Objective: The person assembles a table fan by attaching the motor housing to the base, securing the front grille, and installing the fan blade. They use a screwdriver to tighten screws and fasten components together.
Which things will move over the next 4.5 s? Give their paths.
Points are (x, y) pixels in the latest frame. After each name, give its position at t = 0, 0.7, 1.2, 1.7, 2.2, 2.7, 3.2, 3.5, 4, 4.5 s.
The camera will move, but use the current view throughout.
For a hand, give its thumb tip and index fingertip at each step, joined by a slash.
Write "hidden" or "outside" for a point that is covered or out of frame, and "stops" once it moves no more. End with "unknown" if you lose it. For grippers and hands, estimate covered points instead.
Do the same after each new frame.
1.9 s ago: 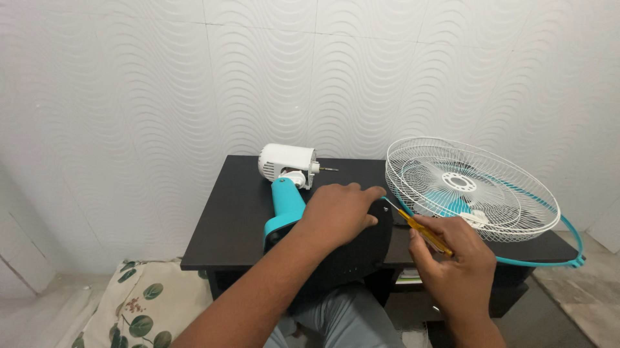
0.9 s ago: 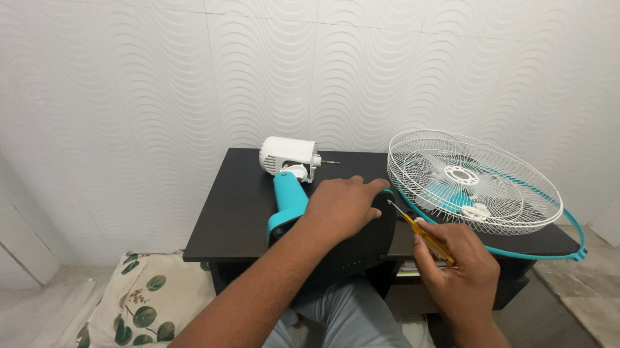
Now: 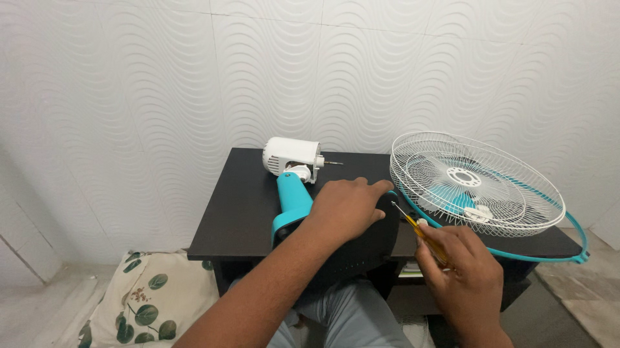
left hand: (383, 217)/(387, 185) (383, 220)/(387, 187) (386, 221)/(387, 192) (386, 223)/(386, 196) (387, 223)/(388, 195) (388, 223)/(389, 196) (388, 226)/(390, 198) (387, 228)/(389, 199) (387, 229)/(390, 201) (387, 233)/(390, 202)
right hand: (420, 244)/(425, 224) (415, 239)/(433, 228) (415, 236)/(434, 228) (424, 229)/(430, 228) (424, 234)/(427, 244) (419, 235)/(426, 231) (420, 240)/(433, 245) (414, 241)/(435, 234) (423, 250)/(428, 226) (421, 243)/(431, 226)

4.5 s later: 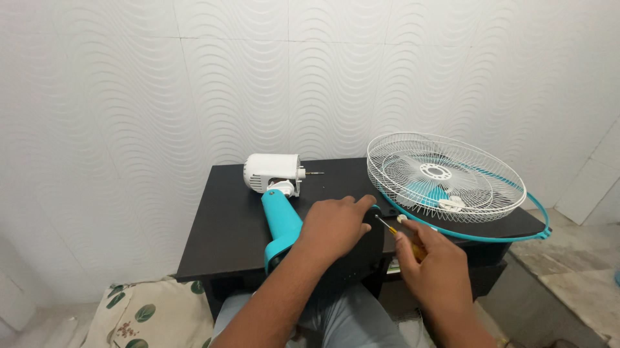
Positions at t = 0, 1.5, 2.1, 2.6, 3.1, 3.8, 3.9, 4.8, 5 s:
yellow screwdriver: (399, 237) (395, 239) (394, 255) (392, 252) (393, 261) (395, 265) (392, 262) (386, 256) (383, 255)
left hand: (368, 230)/(368, 201) (366, 237)/(368, 209) (364, 247)/(368, 218) (364, 247)/(368, 218) (364, 248)/(367, 219) (363, 250)/(367, 222) (364, 247)/(367, 220) (362, 250)/(365, 223) (361, 251)/(363, 226)
right hand: (399, 235)/(406, 218) (398, 250)/(403, 238) (393, 264)/(400, 251) (399, 252)/(391, 256) (393, 276)/(399, 266) (391, 272)/(400, 268) (388, 270)/(393, 261) (388, 268)/(392, 258) (384, 262)/(387, 258)

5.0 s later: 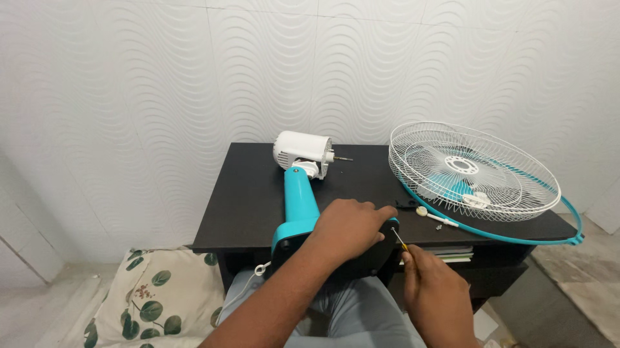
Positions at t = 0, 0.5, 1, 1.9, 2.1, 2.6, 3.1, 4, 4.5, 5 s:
teal fan stand with white motor: (300, 203) (300, 202) (300, 201) (266, 202) (255, 198) (246, 179) (231, 179) (270, 167) (283, 156) (279, 153)
yellow screwdriver: (405, 247) (403, 248) (404, 250) (378, 227) (350, 213) (340, 211) (322, 212) (358, 206) (380, 219) (445, 290)
dark desk drawer: (486, 280) (486, 280) (486, 280) (486, 280) (486, 280) (486, 280) (486, 280) (486, 280) (486, 280) (454, 271)
left hand: (382, 241)/(387, 216) (380, 241)/(389, 213) (382, 242)/(383, 214) (208, 143)/(210, 155) (199, 125)/(194, 151) (172, 120)/(184, 141) (192, 207)/(154, 185) (246, 175)/(210, 137) (253, 188)/(212, 162) (247, 199)/(222, 194)
right hand: (406, 255)/(409, 251) (408, 253)/(400, 258) (411, 248)/(392, 252) (362, 228)/(371, 210) (338, 215)/(347, 198) (325, 211)/(341, 205) (309, 207)/(321, 205) (349, 205)/(355, 212) (371, 214)/(374, 219) (442, 291)/(440, 279)

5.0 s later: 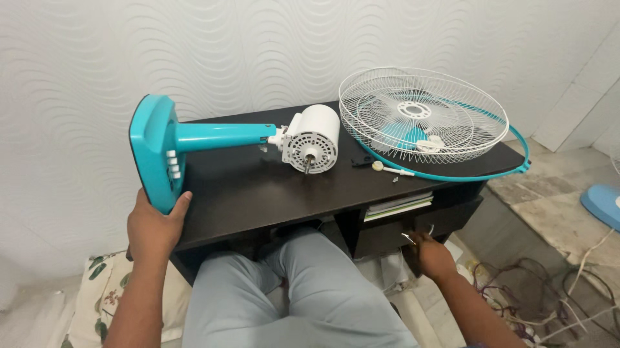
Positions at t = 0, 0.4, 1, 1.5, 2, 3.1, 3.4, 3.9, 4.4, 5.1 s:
yellow screwdriver: (414, 243) (432, 262) (443, 285) (396, 272) (269, 220) (256, 189) stops
dark desk drawer: (417, 227) (430, 237) (440, 252) (445, 250) stops
small metal screws: (395, 180) (395, 180) (395, 180) (395, 180) (395, 180) (395, 180) (395, 180) (409, 194) (422, 207) hidden
left hand: (189, 195)/(159, 194) (191, 197)/(159, 193) (182, 207)/(125, 199) (308, 256)/(295, 239) (277, 221)/(284, 222) (251, 193)/(255, 188) (253, 193)/(255, 188) (251, 191)/(253, 186) stops
right hand: (411, 244)/(409, 232) (433, 261)/(436, 257) (441, 289)/(445, 279) (391, 285)/(386, 258) (377, 245)/(378, 236) (415, 232)/(419, 229) (407, 189)/(405, 178) (402, 185)/(398, 180) (423, 211)/(425, 208) (392, 238)/(391, 239)

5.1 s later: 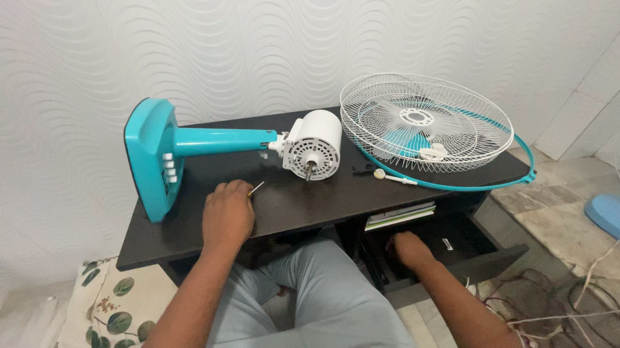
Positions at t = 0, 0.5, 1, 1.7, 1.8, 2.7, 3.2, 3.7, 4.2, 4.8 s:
white plastic pin: (401, 180) (401, 180) (401, 180) (401, 180) (401, 180) (415, 251) (400, 267) (400, 275) (407, 272) (407, 272)
right hand: (392, 248)/(391, 249) (395, 251)/(395, 253) (397, 249)/(396, 250) (418, 188)/(422, 181) (410, 186)/(414, 177) (423, 255)/(422, 247) (411, 272)/(408, 266) (412, 273)/(404, 270) (416, 253)/(415, 254) (377, 176)/(383, 167)

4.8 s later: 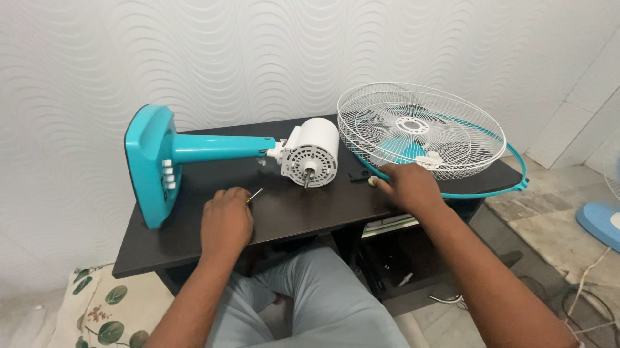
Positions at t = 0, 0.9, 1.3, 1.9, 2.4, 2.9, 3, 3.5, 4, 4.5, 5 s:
cream plastic gear: (373, 181) (416, 253) (401, 259) stops
small black plastic cover: (359, 178) (359, 178) (359, 178) (359, 178) (359, 178) (370, 195) (375, 207) (426, 244) (425, 247) hidden hidden
right hand: (374, 183)/(381, 175) (417, 257)/(422, 252) (403, 263)/(408, 256) (415, 246)/(419, 243) (375, 183)/(369, 167) (375, 201)/(375, 191) (381, 213)/(381, 200) (424, 246)/(424, 240) (427, 242)/(430, 244) (417, 262)/(426, 263) (434, 256)/(475, 273)

